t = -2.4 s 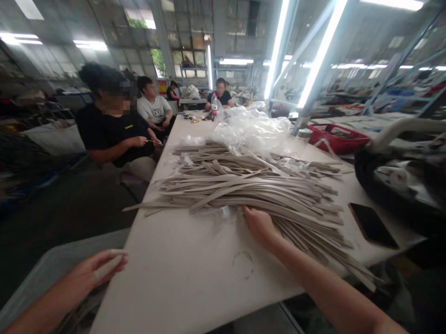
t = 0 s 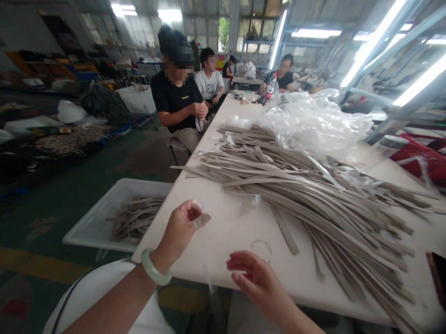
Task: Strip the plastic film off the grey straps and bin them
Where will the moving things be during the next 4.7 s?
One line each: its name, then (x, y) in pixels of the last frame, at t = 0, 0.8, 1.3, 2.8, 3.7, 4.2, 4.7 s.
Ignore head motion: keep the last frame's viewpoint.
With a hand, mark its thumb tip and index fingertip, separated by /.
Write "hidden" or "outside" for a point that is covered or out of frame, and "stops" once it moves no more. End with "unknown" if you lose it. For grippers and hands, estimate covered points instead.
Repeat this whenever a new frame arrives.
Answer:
grey strap: hidden (294, 198) (295, 195) (294, 211) (282, 223) (283, 238) (280, 242)
clear plastic sleeve: (206, 255) (198, 259) (182, 266) (185, 269) (176, 287) (192, 288) (198, 292)
left hand: (213, 216)/(201, 215) (215, 219)/(210, 222) (213, 229)/(206, 228) (217, 236)/(211, 232) (230, 269)/(217, 282) (237, 278)/(226, 286) (241, 278)/(235, 289)
right hand: (230, 276)/(228, 258) (243, 193)/(240, 193) (255, 183)/(254, 183) (258, 225)/(262, 231) (253, 235)/(265, 244) (258, 242)/(269, 250) (261, 245)/(267, 247)

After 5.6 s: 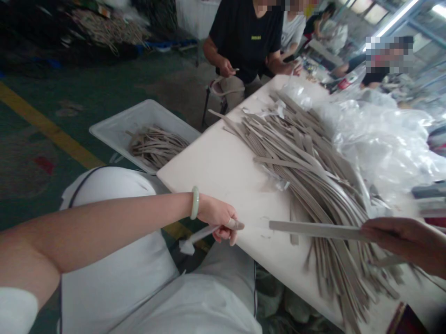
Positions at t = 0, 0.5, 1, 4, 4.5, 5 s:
grey strap: (383, 238) (374, 234) (357, 223) (311, 262) (307, 256) (306, 217)
clear plastic sleeve: (206, 233) (259, 208) (258, 193) hidden hidden (303, 216)
left hand: (249, 234)/(231, 246) (239, 202)/(230, 206) (218, 177)/(211, 182) unknown
right hand: (359, 234)/(359, 243) (354, 226)/(358, 239) (357, 223)/(357, 227) (306, 260)/(301, 263) (309, 266)/(303, 265) (361, 259)/(349, 255)

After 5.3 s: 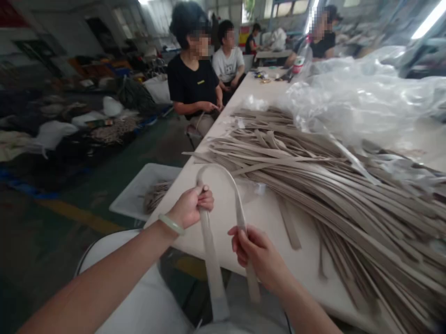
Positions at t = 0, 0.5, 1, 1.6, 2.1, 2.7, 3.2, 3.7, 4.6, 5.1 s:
grey strap: (211, 166) (182, 162) (187, 170) (257, 156) (248, 163) (242, 161) (202, 169) (212, 168) (252, 174) (266, 185)
clear plastic sleeve: (204, 209) (176, 187) (183, 194) (248, 155) (243, 161) (236, 160) (199, 169) (209, 168) (249, 173) (263, 182)
left hand: (208, 184)/(204, 191) (179, 163)/(183, 179) (195, 181)/(192, 197) (205, 215)/(202, 233) (212, 219)/(213, 229) (212, 212)/(215, 221) (202, 192)/(209, 201) (207, 202)/(209, 212) (219, 239)/(211, 242) (218, 229)/(216, 243)
right hand: (241, 230)/(233, 235) (188, 245)/(186, 263) (181, 238)/(175, 242) (210, 204)/(210, 208) (209, 208)/(209, 211) (227, 205)/(220, 217) (198, 237)/(200, 252) (199, 231)/(198, 242) (224, 209)/(228, 210) (236, 204)/(238, 208)

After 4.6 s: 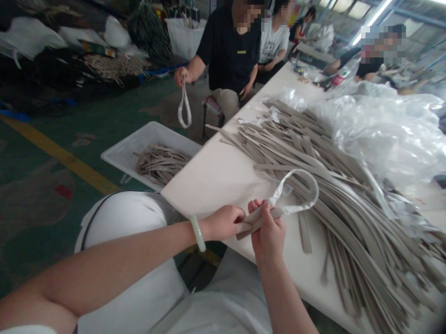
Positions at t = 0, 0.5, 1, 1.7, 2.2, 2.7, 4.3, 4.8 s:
grey strap: (311, 177) (322, 192) (336, 198) (197, 173) (139, 146) hidden hidden hidden
clear plastic sleeve: (308, 174) (319, 189) (332, 196) (207, 178) (142, 148) hidden hidden hidden
clear plastic sleeve: (284, 189) (284, 189) (284, 189) (284, 189) (284, 189) (289, 195) (187, 145) (162, 183)
left hand: (250, 226)/(241, 228) (249, 217)/(244, 229) (245, 222)/(239, 232) (103, 140)/(101, 141) (34, 58)/(35, 67) (220, 166)/(222, 157) (208, 129)/(207, 137) (246, 195)/(245, 193)
right hand: (266, 201)/(265, 202) (276, 199)/(274, 203) (320, 182)/(319, 192) (261, 227)/(260, 234) (193, 171)/(196, 176) (286, 197)/(289, 196) (279, 200)/(274, 191) (279, 152)/(278, 154)

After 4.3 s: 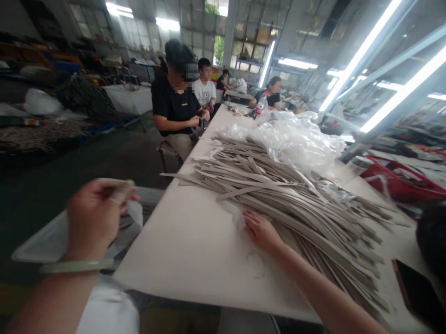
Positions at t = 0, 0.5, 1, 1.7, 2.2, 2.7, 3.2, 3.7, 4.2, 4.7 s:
grey strap: hidden (275, 188) (280, 221) (274, 217) (273, 215) (272, 217) (279, 235) (273, 251) (281, 258) (272, 264)
clear plastic sleeve: (135, 213) (107, 272) (108, 274) (111, 269) (110, 272) (112, 269) (126, 236) (147, 231) (178, 237) (183, 229)
left hand: (152, 192)/(156, 197) (209, 240)/(209, 238) (206, 241)/(207, 236) (207, 242)/(207, 240) (207, 244)/(207, 245) (207, 244)/(208, 245) (194, 235)/(196, 241) (206, 237)/(207, 242) (251, 252)/(252, 250) (179, 268)/(173, 264)
right hand: (248, 225)/(241, 218) (233, 181)/(233, 182) (245, 232)/(236, 227) (239, 232)/(234, 231) (241, 232)/(237, 231) (240, 235)/(240, 238) (237, 239)/(245, 244) (248, 248)/(256, 257) (253, 250)/(255, 249) (249, 256)/(248, 255)

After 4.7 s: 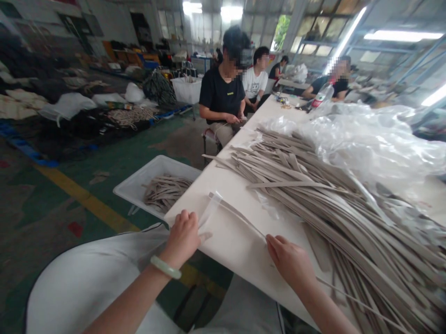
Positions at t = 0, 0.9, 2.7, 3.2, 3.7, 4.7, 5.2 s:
grey strap: (293, 260) (305, 276) (243, 239) (252, 219) (260, 199) (195, 177) (175, 161)
clear plastic sleeve: (215, 200) (215, 209) (246, 240) (260, 223) (276, 203) (195, 176) (173, 160)
left hand: (207, 228)/(203, 222) (242, 241)/(243, 229) (252, 239)/(251, 243) (204, 191)/(201, 186) (202, 222)/(200, 218) (206, 175)/(201, 181) unknown
right hand: (269, 243)/(268, 243) (266, 246)/(266, 257) unknown

